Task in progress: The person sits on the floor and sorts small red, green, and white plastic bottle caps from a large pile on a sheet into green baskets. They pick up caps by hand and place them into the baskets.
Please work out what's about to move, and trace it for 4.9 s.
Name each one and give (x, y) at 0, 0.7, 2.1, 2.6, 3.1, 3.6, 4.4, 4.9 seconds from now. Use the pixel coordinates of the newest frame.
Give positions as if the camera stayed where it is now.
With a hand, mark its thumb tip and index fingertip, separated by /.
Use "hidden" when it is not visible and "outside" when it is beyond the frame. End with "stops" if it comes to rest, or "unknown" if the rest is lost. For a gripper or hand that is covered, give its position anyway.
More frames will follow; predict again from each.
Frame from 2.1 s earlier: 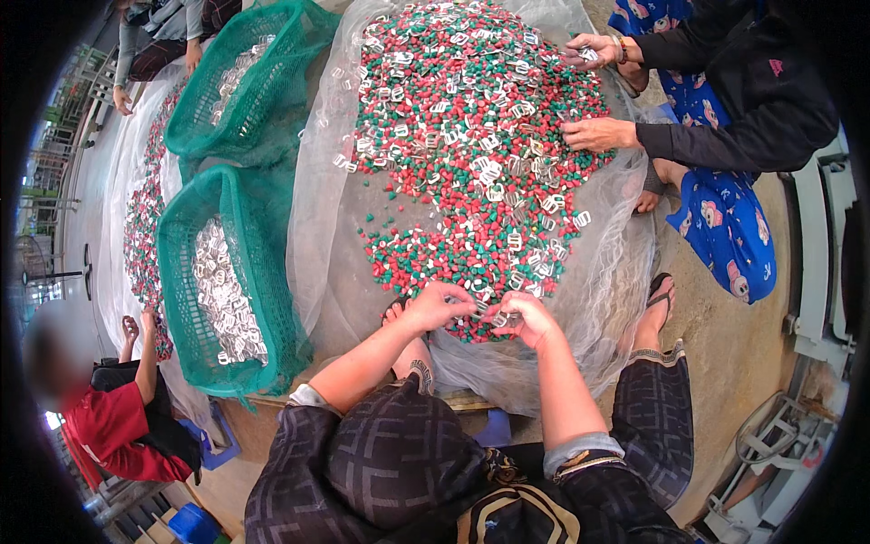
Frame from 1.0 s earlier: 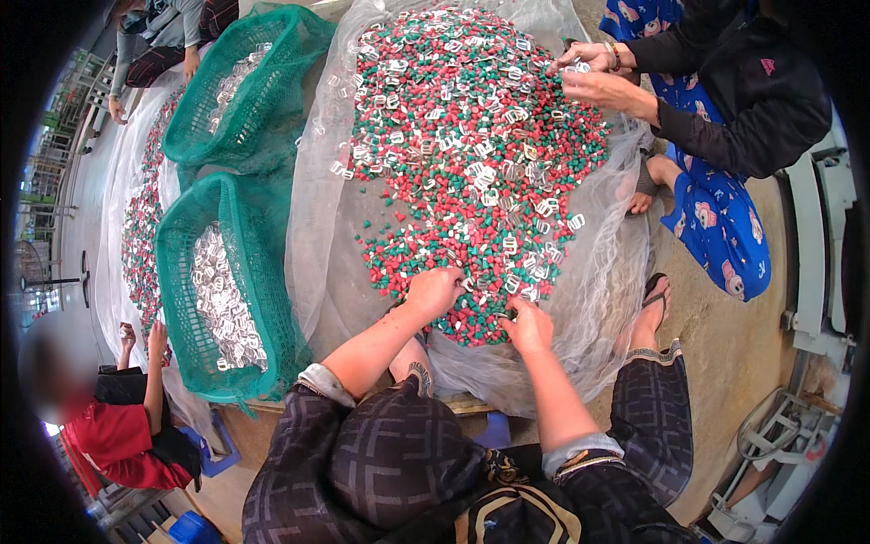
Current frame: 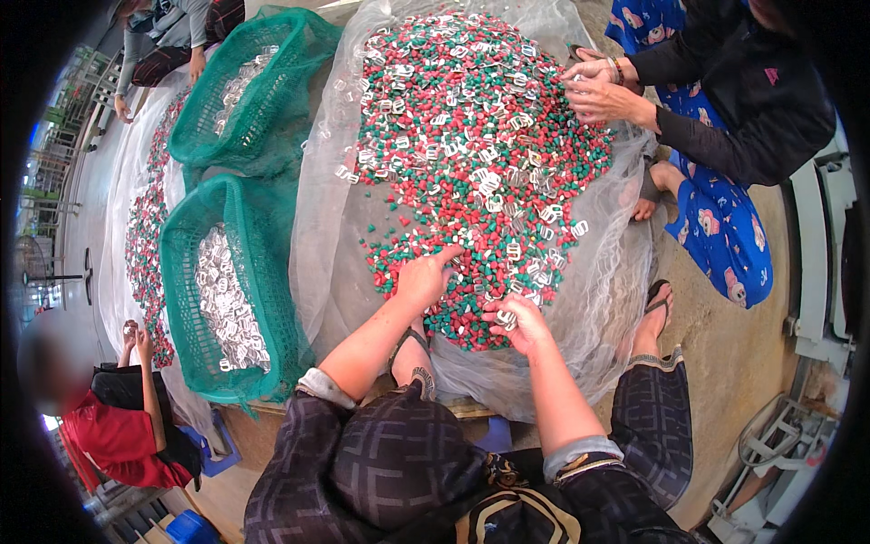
handful of silver metal buckles: (506, 320) (502, 318) hidden (482, 308) (499, 295) (519, 288) (441, 277) (383, 269)
small bunch of silver metal buckles: hidden hidden (475, 286) (458, 278) (343, 295) (245, 151) hidden hidden
left hand: (453, 273)/(453, 261) (445, 290)/(449, 277) (472, 291)/(469, 286) (456, 286)/(459, 273) (315, 270)/(352, 265) (207, 139)/(227, 130) (442, 237)/(487, 244) (358, 239)/(389, 246)
right hand: (502, 301)/(502, 302) (497, 303)/(489, 293) (508, 289)/(515, 293) (485, 276)/(470, 280) (514, 260)/(495, 270) (524, 267)/(512, 259) (452, 267)/(454, 256) (521, 236)/(513, 227)

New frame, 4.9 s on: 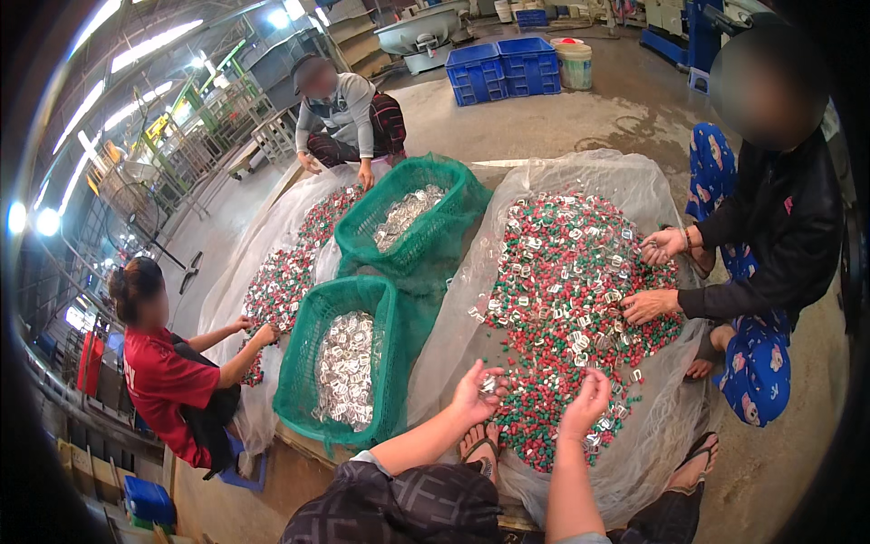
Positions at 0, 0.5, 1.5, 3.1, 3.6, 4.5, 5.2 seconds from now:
handful of silver metal buckles: (489, 386) (359, 341) hidden hidden hidden hidden hidden
small bunch of silver metal buckles: hidden hidden hidden hidden (525, 376) (519, 382) (538, 388)
left hand: (478, 360)/(499, 371) (340, 342)/(357, 338) (579, 425)/(613, 403) (548, 414)/(557, 404) (527, 362)/(530, 367) (530, 389)/(524, 384) (550, 401)/(549, 399)
right hand: (593, 377)/(589, 372) (654, 408)/(652, 403) (612, 426)/(623, 420) (579, 433)/(590, 431) (613, 421)/(616, 420) (624, 429)/(623, 428) (593, 420)/(597, 419)

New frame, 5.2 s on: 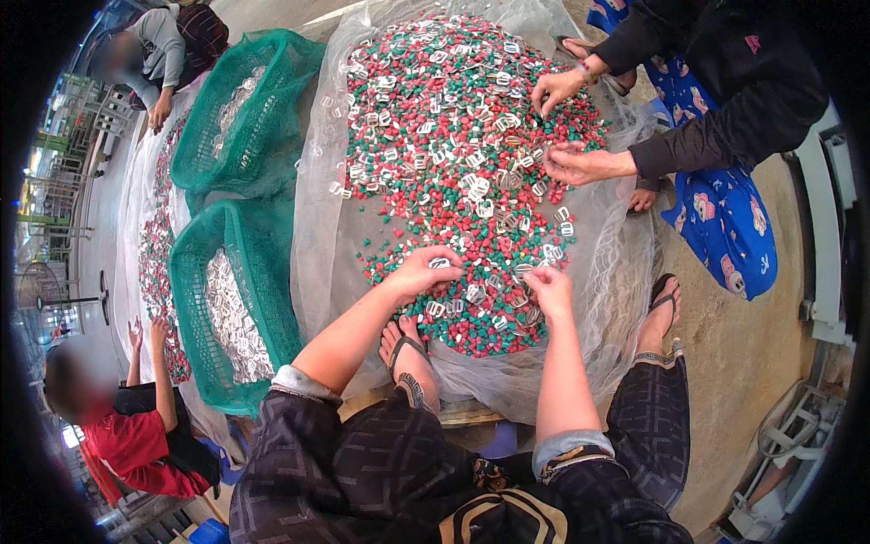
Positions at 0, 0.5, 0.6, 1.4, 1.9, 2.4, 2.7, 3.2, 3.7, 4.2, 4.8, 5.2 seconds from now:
handful of silver metal buckles: (525, 272) (515, 276) (513, 276) (493, 284) (486, 275) (505, 284) (513, 288) (525, 295) (491, 306) (497, 313) (527, 297) (566, 307)
small bunch of silver metal buckles: (439, 262) (463, 259) (458, 260) (451, 272) (452, 263) (457, 253) (447, 261) (455, 302) hidden hidden hidden hidden
left hand: (461, 274)/(458, 271) (477, 264)/(476, 258) (470, 262)/(469, 258) (465, 267)/(464, 261) (474, 271)/(470, 269) (456, 244)/(459, 242) (465, 273)/(457, 269) (455, 314)/(459, 294) (447, 308)/(444, 293) (441, 272)/(441, 265) (475, 271)/(478, 268) (502, 329)/(513, 329)
right hand: (523, 277)/(527, 274) (531, 306)/(545, 303) (528, 315)/(542, 312) (500, 284)/(493, 274) (497, 276)/(492, 262) (505, 272)/(500, 269) (485, 289)/(495, 287) (523, 279)/(522, 274) (482, 277)/(475, 285) (489, 278)/(483, 294) (518, 270)/(518, 276) (561, 282)/(561, 285)

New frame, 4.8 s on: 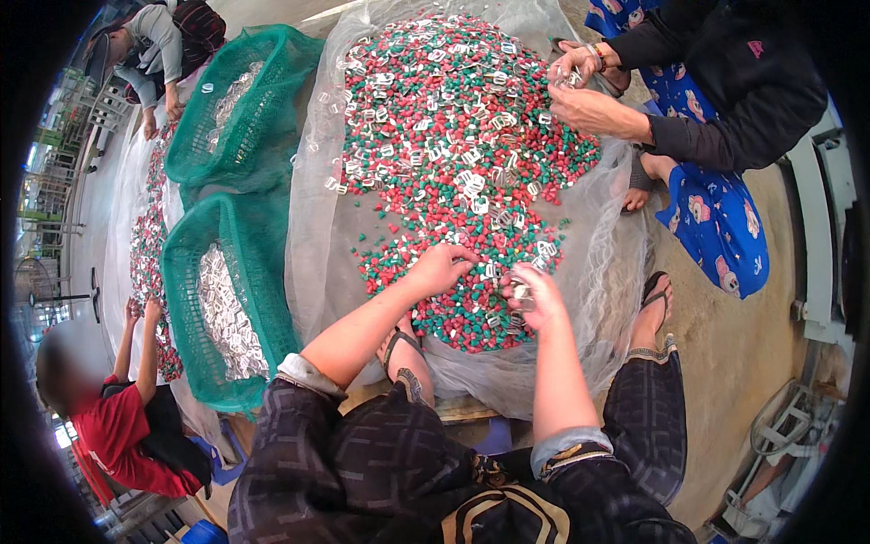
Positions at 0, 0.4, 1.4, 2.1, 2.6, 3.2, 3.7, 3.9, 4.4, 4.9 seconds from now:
handful of silver metal buckles: (522, 294) (560, 305) (533, 295) hidden hidden (500, 300) (520, 305) (527, 307) (546, 311) (534, 312)
small bunch of silver metal buckles: hidden hidden hidden hidden (468, 284) (476, 288) (417, 257) (424, 261) (440, 271) (437, 273)
left hand: (471, 268)/(474, 265) (496, 326)/(507, 326) (446, 274)/(445, 257) (473, 306)/(475, 299) (478, 286)/(475, 280) (490, 303)/(487, 294) (432, 271)/(437, 259) (429, 308)/(429, 295) (440, 285)/(435, 269) (446, 291)/(439, 279)
right hand: (514, 267)/(513, 273) (555, 280)/(555, 283) (523, 303)/(535, 297) (519, 296)/(526, 295) (499, 310)/(502, 304) (507, 297)/(509, 297) (510, 315)/(517, 312) (511, 331)/(520, 320) (537, 300)/(547, 303) (525, 330)/(528, 324)

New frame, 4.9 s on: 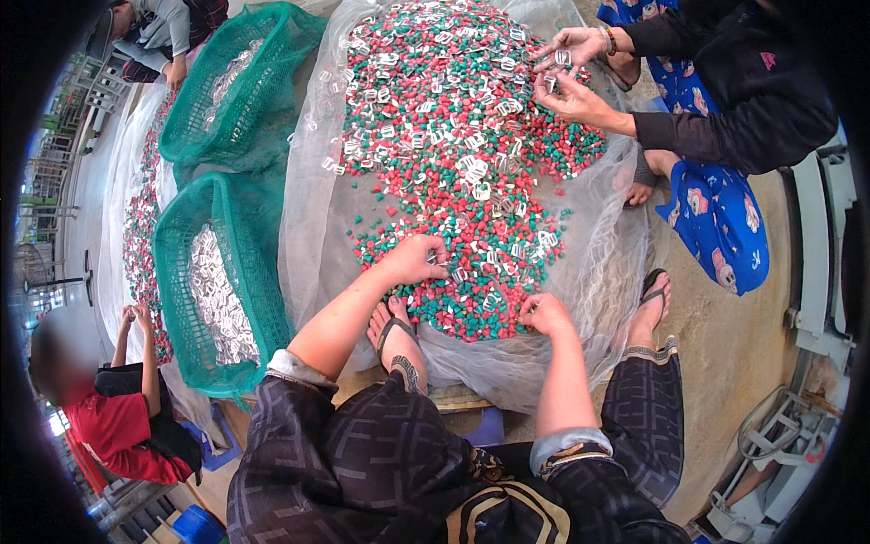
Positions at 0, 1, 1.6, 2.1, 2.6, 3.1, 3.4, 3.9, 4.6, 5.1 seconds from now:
handful of silver metal buckles: (532, 302) (507, 304) (538, 294) (501, 293) (494, 290) (487, 275) (461, 260) (440, 269) (201, 251) hidden
small bunch of silver metal buckles: (435, 258) (478, 278) (470, 275) (463, 272) (370, 273) (159, 112) hidden hidden hidden hidden
left hand: (443, 277)/(437, 264) (488, 301)/(488, 281) (473, 305)/(476, 296) (482, 289)/(478, 278) (340, 242)/(376, 246) (147, 150)/(192, 129) (387, 213)/(439, 216) (429, 233)/(453, 236) (209, 243)/(185, 241) (434, 290)/(443, 285)
right hand: (521, 320)/(525, 314) (516, 271)/(494, 273) (551, 272)/(536, 272) (518, 256)/(486, 267) (512, 253)/(484, 272) (514, 232)/(476, 255) (490, 233)/(456, 238) (431, 267)/(436, 236) (550, 251)/(553, 243) (524, 268)/(532, 249)

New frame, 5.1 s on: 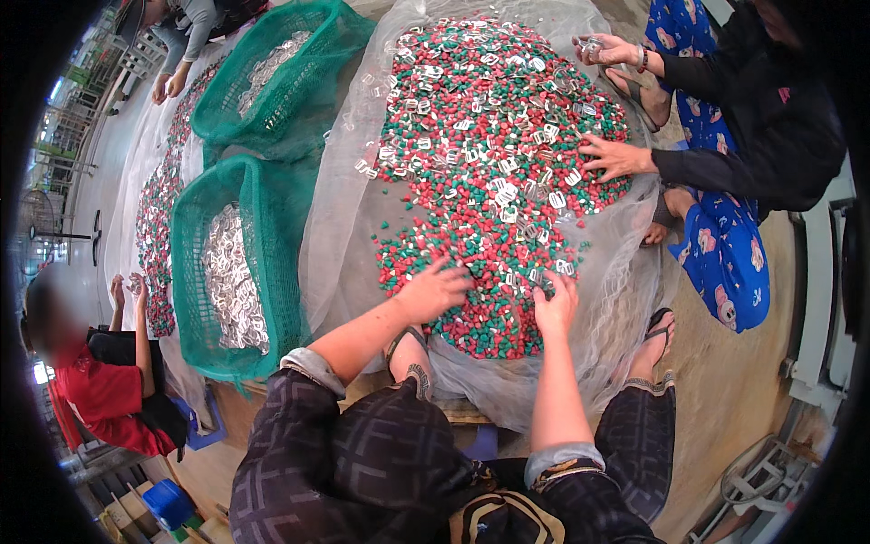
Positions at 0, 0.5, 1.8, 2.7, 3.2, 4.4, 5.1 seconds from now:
few silver metal buckles: hidden hidden hidden (525, 296) (547, 291) (503, 317) (530, 314)
left hand: (449, 304)/(458, 300) (437, 260)/(442, 251) (446, 300)/(444, 289) (499, 294)/(504, 284) (510, 293)/(512, 286) (468, 319)/(466, 308) (486, 354)/(494, 347)
right hand: (538, 293)/(547, 275) (517, 299)/(521, 279) (470, 310)/(466, 288) (530, 301)/(536, 297) (549, 292)/(550, 293) (500, 327)/(504, 312) (534, 308)/(533, 311)

